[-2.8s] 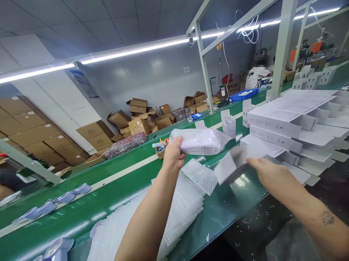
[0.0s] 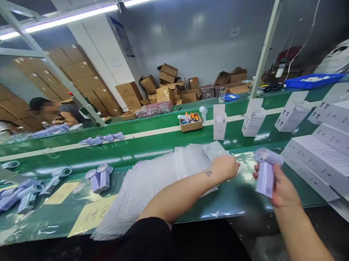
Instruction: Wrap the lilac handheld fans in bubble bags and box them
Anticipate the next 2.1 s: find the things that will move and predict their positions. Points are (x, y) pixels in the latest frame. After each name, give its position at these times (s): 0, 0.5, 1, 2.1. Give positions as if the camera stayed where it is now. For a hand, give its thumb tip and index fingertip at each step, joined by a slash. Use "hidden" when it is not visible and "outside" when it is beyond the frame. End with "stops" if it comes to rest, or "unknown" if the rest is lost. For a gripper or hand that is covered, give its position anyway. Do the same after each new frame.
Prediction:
lilac handheld fan: (266, 171) (262, 196) (260, 203) (263, 198)
clear bubble bag: (217, 153) (239, 159) (233, 161) (261, 166)
left hand: (243, 169)/(235, 172) (236, 172)/(238, 175) (241, 182)/(242, 185) (250, 182)/(252, 180)
right hand: (271, 164)/(261, 162) (262, 186)/(256, 178) (254, 189)/(251, 183) (264, 191)/(263, 190)

